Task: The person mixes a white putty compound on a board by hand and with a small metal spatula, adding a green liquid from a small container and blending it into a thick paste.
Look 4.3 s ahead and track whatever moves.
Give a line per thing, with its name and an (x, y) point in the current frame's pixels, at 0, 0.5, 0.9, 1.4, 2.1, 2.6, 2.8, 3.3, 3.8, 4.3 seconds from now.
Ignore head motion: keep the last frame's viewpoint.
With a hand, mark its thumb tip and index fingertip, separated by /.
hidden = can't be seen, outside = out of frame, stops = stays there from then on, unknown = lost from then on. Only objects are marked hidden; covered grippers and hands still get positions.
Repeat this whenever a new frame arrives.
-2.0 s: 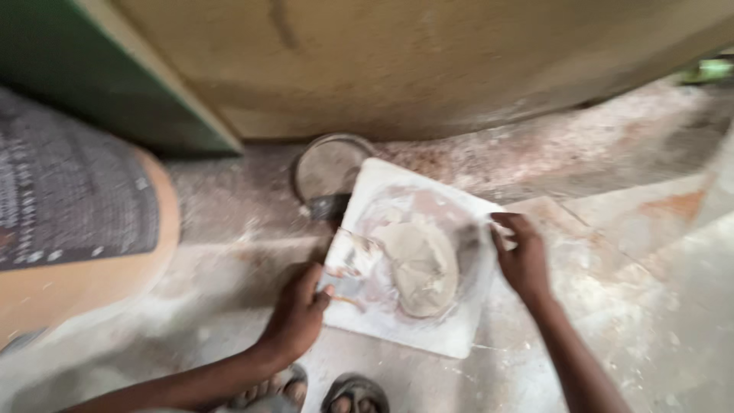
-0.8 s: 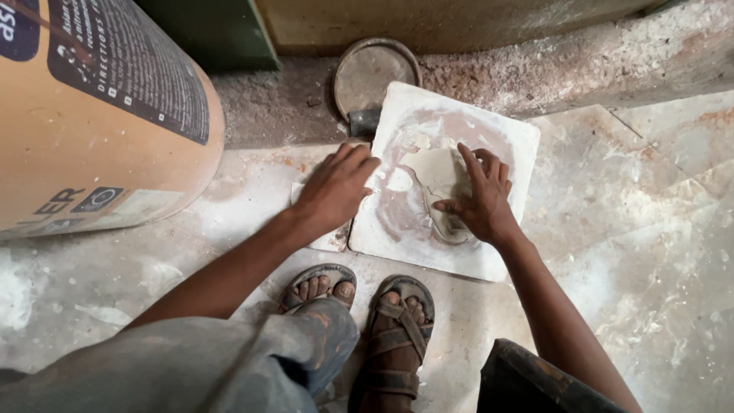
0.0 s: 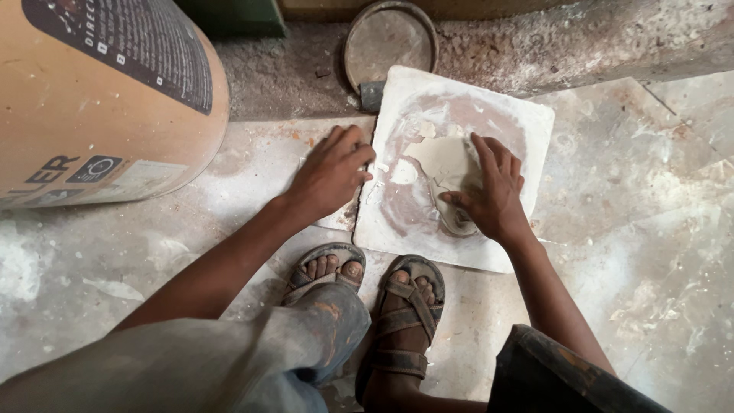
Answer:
lump of white putty: (451, 179) (451, 179) (451, 179) (455, 176) (464, 185) (470, 168) stops
flat metal putty spatula: (338, 210) (338, 210) (338, 210) (338, 210) (338, 210) (353, 201) (354, 193) (480, 224) (520, 242) (524, 219)
left hand: (364, 176)/(364, 172) (417, 193)/(432, 144) (418, 180)/(445, 125) (428, 181)/(465, 132) (416, 170)/(437, 136) (338, 219)/(345, 163) (340, 197)/(342, 181) (396, 202)/(428, 211) (478, 219)/(482, 205) (476, 219)/(479, 208)
right hand: (437, 205)/(473, 136) (421, 184)/(465, 129) (424, 184)/(465, 137) (426, 181)/(468, 137) (500, 224)/(520, 208) (528, 180)/(541, 163) (537, 181)/(555, 167) (484, 222)/(487, 210) (503, 260)/(512, 270) (515, 231)/(512, 212)

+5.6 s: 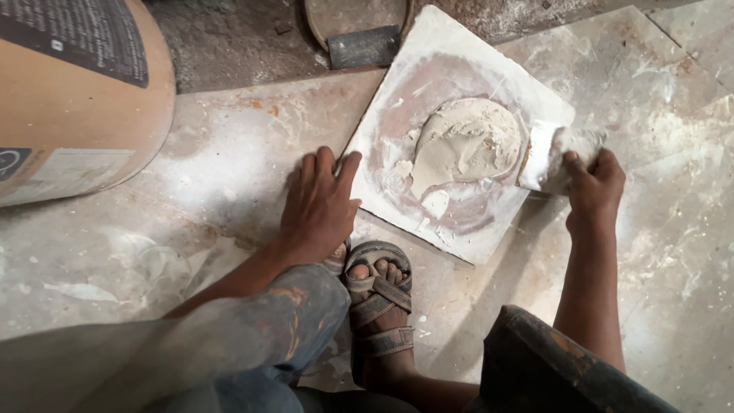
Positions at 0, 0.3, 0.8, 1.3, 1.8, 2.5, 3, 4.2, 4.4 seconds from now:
white square mixing board: (456, 135) (437, 150) stops
lump of white putty: (467, 142) (481, 147) (481, 147) (481, 147) (471, 157) (459, 142) (450, 154) (462, 152) (462, 156)
flat metal putty spatula: (562, 159) (559, 145) (549, 135) (532, 126) (546, 133) (546, 132) (533, 129) stops
left hand: (355, 206)/(353, 160) (429, 152)/(443, 94) (484, 185)/(502, 103) (468, 182)/(497, 97) (493, 145)/(501, 117) (481, 91)/(481, 77) (461, 103)/(463, 96) (469, 131)/(485, 111) (464, 130)/(485, 123)
right hand: (571, 152)/(580, 164) (562, 135)/(575, 138) (545, 129)/(564, 121) (526, 119)/(531, 108) (540, 129)/(553, 125) (531, 133)/(568, 105) (453, 155)/(474, 102) (491, 143)/(493, 123) (489, 146)/(496, 128)

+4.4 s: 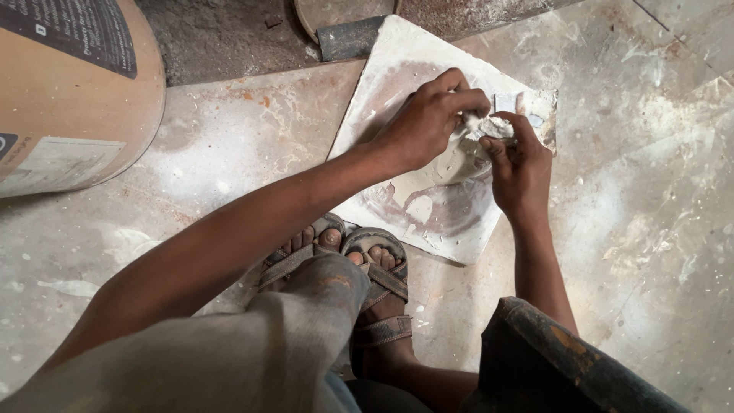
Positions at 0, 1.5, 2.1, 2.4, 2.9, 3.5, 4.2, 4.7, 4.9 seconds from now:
lump of white putty: (456, 147) (463, 150) (467, 160) (441, 169) (445, 143) (448, 122) (425, 134) stops
flat metal putty spatula: (528, 117) (518, 122) (507, 159) (474, 147) (502, 107) (458, 93) (472, 132) (474, 82) (446, 99)
left hand: (459, 120)/(481, 112) (459, 138)/(463, 90) (468, 146)/(464, 90) (451, 138)/(467, 98) (454, 135)/(457, 109) (448, 116)/(445, 59) (408, 145)/(418, 120) (416, 147)/(405, 96) (413, 145)/(405, 94)
right hand: (484, 137)/(491, 118) (509, 125)/(521, 130) (501, 149)/(493, 159) (480, 165)/(482, 167) (513, 95)/(514, 87) (451, 101)/(470, 111) (492, 135)/(482, 138) (486, 73)/(483, 82) (453, 97)/(461, 111)

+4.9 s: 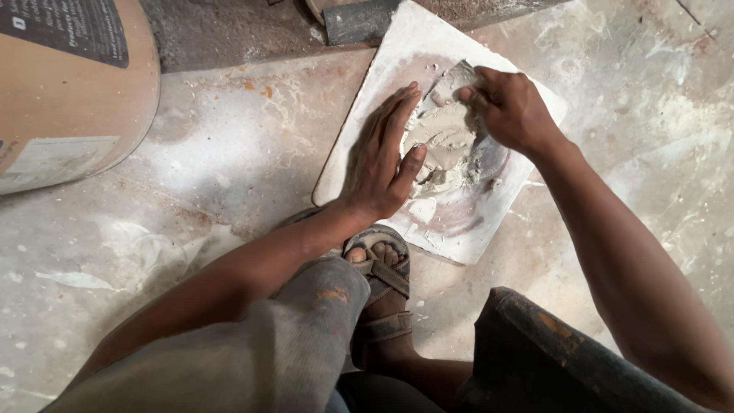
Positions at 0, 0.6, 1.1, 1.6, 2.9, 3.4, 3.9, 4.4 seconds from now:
flat metal putty spatula: (456, 94) (554, 160) (486, 195) (478, 181) (462, 187) (443, 189) (477, 201) (491, 177)
left hand: (422, 146)/(414, 90) (424, 147)/(426, 98) (425, 146)/(428, 103) (432, 148)/(427, 99) (426, 142)/(427, 97) (431, 147)/(429, 96) (423, 153)/(426, 98) (436, 205)/(447, 125)
right hand: (463, 90)/(471, 104) (568, 150)/(562, 149) (490, 188)/(496, 207) (476, 164)/(481, 170) (472, 181)/(470, 187) (460, 174)/(468, 170) (493, 196)/(486, 193) (504, 176)/(504, 183)

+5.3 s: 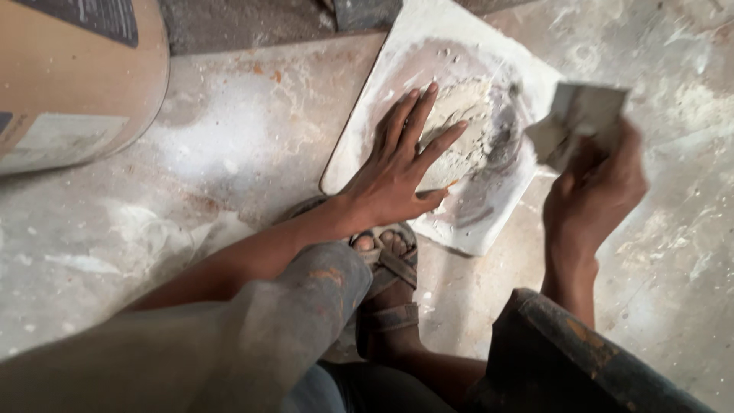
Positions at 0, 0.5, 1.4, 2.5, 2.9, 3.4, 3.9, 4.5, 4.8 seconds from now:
flat metal putty spatula: (576, 124) (579, 109) (549, 120) (490, 67) (557, 68) (617, 134) (600, 95) (602, 137) (571, 105)
left hand: (445, 194)/(459, 126) (445, 196)/(463, 124) (442, 193)/(459, 123) (437, 165)/(433, 101) (436, 172)/(436, 103) (428, 157)/(442, 113) (424, 153)/(435, 108) (415, 141)/(438, 102) (409, 120)/(427, 86)
right hand: (584, 139)/(594, 125) (589, 123)/(583, 105) (589, 136)/(580, 139) (507, 70)/(496, 47) (555, 79)/(535, 61) (609, 141)/(636, 124) (627, 89)/(620, 88) (567, 133)/(649, 128) (501, 137)/(533, 111)

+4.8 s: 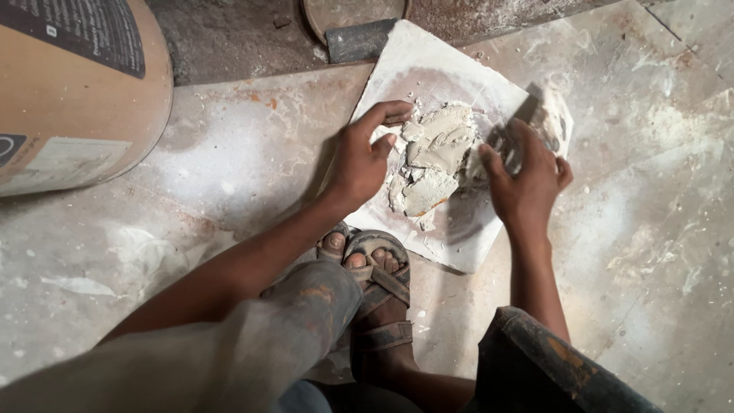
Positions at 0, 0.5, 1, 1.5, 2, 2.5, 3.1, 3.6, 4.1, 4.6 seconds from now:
lump of white putty: (438, 159) (438, 159) (437, 155) (425, 153) (443, 155) (454, 150) (460, 148) (460, 152) (454, 160) (452, 163)
flat metal putty spatula: (544, 120) (616, 137) stops
left hand: (394, 136)/(409, 105) (387, 129)/(406, 110) (411, 139)/(425, 107) (418, 159)/(426, 95) (439, 169)/(446, 120) (463, 127)/(460, 112) (456, 121)/(472, 107) (457, 147)/(483, 103) (436, 138)/(472, 120) (429, 136)/(453, 116)
right hand: (483, 152)/(512, 127) (607, 166)/(632, 148) (427, 150)/(484, 85) (426, 170)/(438, 103) (448, 165)/(473, 127) (449, 135)/(472, 124) (459, 133)/(495, 118) (473, 132)/(493, 121) (474, 134)/(481, 119) (468, 150)/(477, 113)

